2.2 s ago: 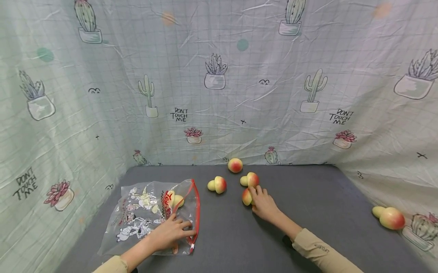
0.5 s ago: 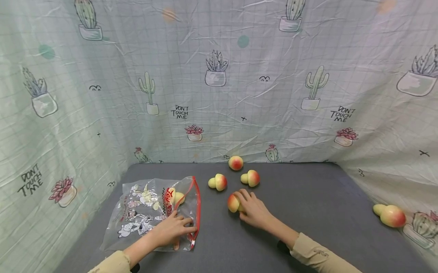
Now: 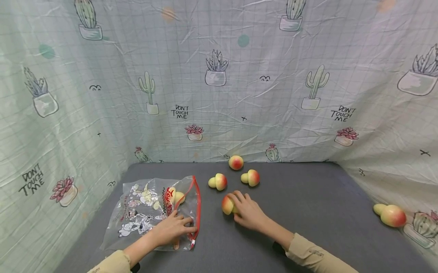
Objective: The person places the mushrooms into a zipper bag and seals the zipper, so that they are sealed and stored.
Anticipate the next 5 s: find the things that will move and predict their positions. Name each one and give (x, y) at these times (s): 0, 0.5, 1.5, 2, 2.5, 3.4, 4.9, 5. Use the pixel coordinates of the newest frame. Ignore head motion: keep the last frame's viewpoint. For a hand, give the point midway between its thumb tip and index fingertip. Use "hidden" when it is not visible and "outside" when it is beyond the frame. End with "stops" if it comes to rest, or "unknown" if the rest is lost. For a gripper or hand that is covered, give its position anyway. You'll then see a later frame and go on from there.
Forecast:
yellow and red toy mushroom: (229, 205) (224, 205) (211, 206) (203, 207) (196, 206) (193, 203) (188, 201) (188, 201)
right hand: (230, 205) (224, 206) (211, 207) (203, 207) (196, 206) (192, 204) stops

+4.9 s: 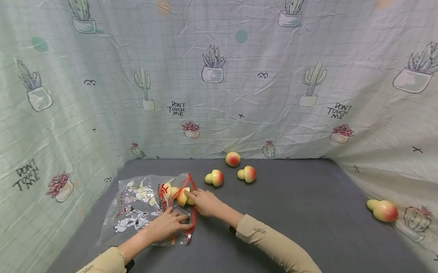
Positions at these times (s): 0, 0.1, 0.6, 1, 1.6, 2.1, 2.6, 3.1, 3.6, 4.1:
yellow and red toy mushroom: (184, 197) (184, 197) (184, 198) (184, 197) (182, 196) (180, 195) (177, 194) stops
yellow and red toy mushroom: (169, 192) (169, 192) (169, 192) (169, 192) (167, 191) (164, 190) (160, 191) (158, 190) stops

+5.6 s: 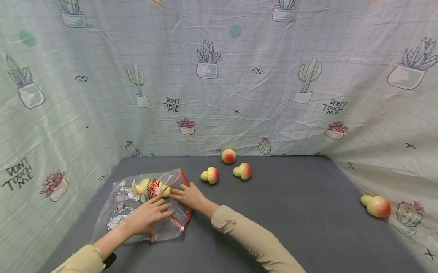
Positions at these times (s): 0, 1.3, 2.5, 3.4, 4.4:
right hand: (175, 205) (189, 207) (215, 210) (257, 205) (298, 197)

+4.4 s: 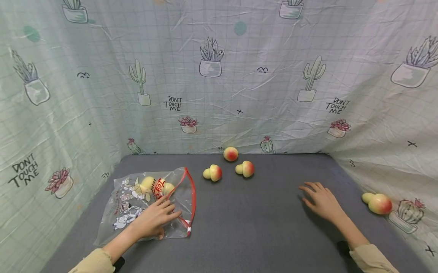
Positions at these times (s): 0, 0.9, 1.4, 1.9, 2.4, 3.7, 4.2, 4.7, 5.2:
yellow and red toy mushroom: (378, 202) (378, 202) (377, 203) (376, 203) (376, 201) (373, 202) (370, 201) (366, 201) (355, 199)
right hand: (300, 195) (342, 188) (359, 190) (366, 192) (367, 197) (367, 202) (364, 200) (358, 200) (347, 197)

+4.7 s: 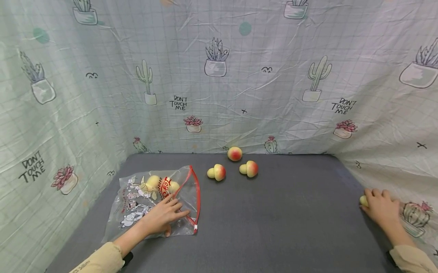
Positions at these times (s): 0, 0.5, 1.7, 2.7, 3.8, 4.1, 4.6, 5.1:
yellow and red toy mushroom: (372, 202) (361, 200) (326, 195) (306, 195) (284, 196) (278, 195) (269, 195) (260, 195)
right hand: (364, 201) (353, 199) (315, 194) (297, 195) (274, 198) (269, 198) (260, 198) (251, 199)

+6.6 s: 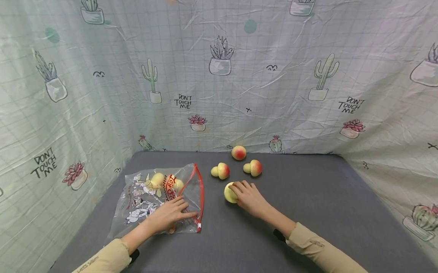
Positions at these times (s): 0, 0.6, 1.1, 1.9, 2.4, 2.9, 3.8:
yellow and red toy mushroom: (233, 193) (224, 193) (213, 192) (204, 195) (202, 192) (201, 194) (195, 191)
right hand: (231, 195) (225, 193) (213, 192) (204, 194) (205, 195) (203, 197) (200, 200)

